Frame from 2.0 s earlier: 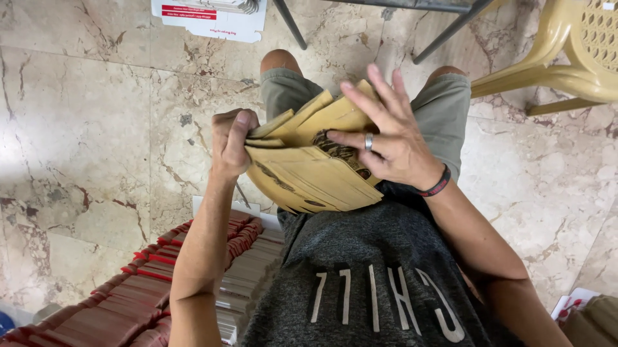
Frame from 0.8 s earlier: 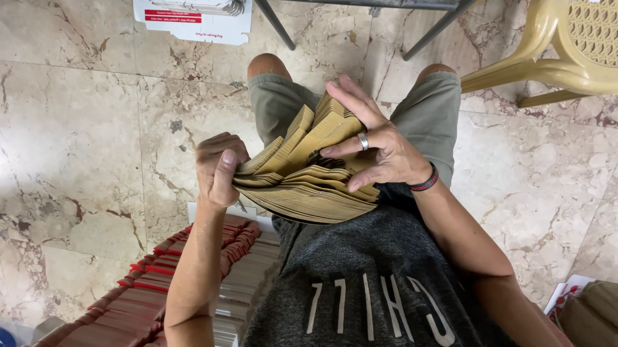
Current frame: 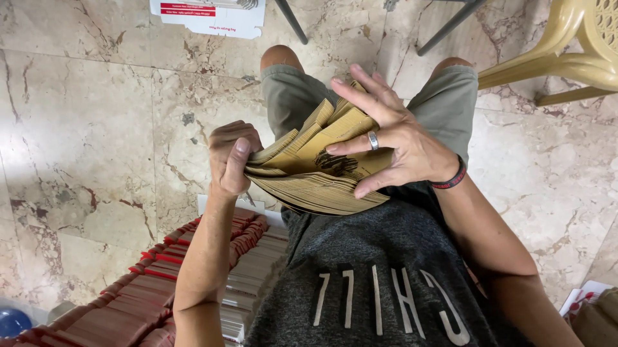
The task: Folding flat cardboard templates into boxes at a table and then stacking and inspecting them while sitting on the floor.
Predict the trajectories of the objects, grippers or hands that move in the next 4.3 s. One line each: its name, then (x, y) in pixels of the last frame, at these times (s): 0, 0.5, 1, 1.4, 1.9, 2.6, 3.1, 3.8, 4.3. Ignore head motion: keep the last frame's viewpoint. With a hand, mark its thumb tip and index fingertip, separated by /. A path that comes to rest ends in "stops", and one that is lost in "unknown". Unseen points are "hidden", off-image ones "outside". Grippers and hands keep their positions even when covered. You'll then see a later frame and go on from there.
stack of brown cardboard templates: (317, 156) (320, 161) (319, 163) (317, 162) (317, 160) (302, 167) (305, 158) (299, 166) (299, 170)
left hand: (244, 140)/(248, 162) (246, 145)/(247, 166) (246, 140)/(248, 163) (248, 137)/(250, 160) (248, 134)/(250, 158) (251, 117)/(260, 145) (266, 91)/(262, 127) (243, 134)/(260, 154) (246, 147)/(265, 159)
right hand: (353, 196)/(331, 152) (356, 195)/(333, 156) (345, 152)/(333, 138) (350, 208)/(331, 155) (353, 191)/(334, 152) (347, 159)/(333, 126) (356, 133)/(335, 125) (340, 192)/(320, 151) (343, 196)/(323, 160)

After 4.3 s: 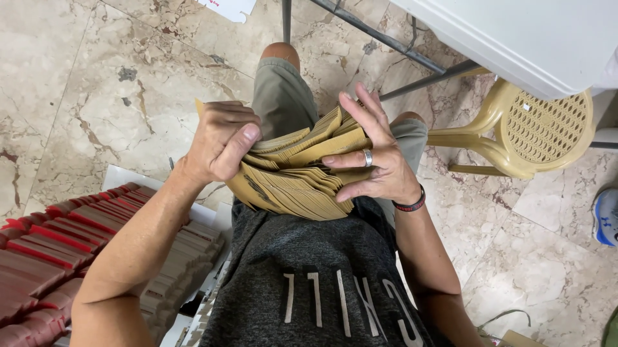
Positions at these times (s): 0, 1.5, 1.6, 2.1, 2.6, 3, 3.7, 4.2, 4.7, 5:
left hand: (249, 126)/(257, 146) (262, 105)/(247, 135) (262, 106)/(249, 136) (263, 105)/(245, 137) (265, 107)/(252, 136) (264, 105)/(247, 136) (267, 105)/(257, 134) (269, 104)/(252, 135) (268, 104)/(257, 135) (268, 104)/(259, 131)
right hand: (333, 201)/(325, 163) (331, 194)/(325, 150) (331, 193)/(325, 150) (328, 161)/(323, 151) (326, 192)/(321, 155) (327, 161)/(323, 149) (321, 195)/(319, 156) (324, 163)/(318, 156) (317, 194)/(315, 157) (317, 191)/(315, 157)

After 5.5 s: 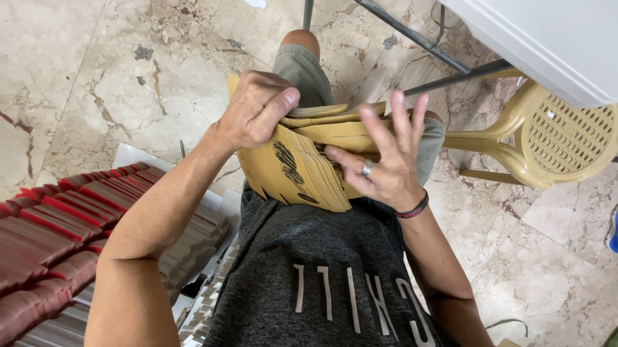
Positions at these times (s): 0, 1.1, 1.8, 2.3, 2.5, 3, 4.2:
left hand: (292, 92)/(270, 121) (296, 96)/(268, 119) (299, 89)/(269, 113) (299, 93)/(270, 114) (299, 95)/(270, 117) (305, 90)/(277, 116) (305, 96)/(275, 117)
right hand: (344, 150)/(328, 151) (332, 171)/(333, 148) (322, 182)/(331, 137) (328, 180)/(332, 141) (328, 172)/(333, 142) (324, 184)/(328, 143) (326, 178)/(327, 148)

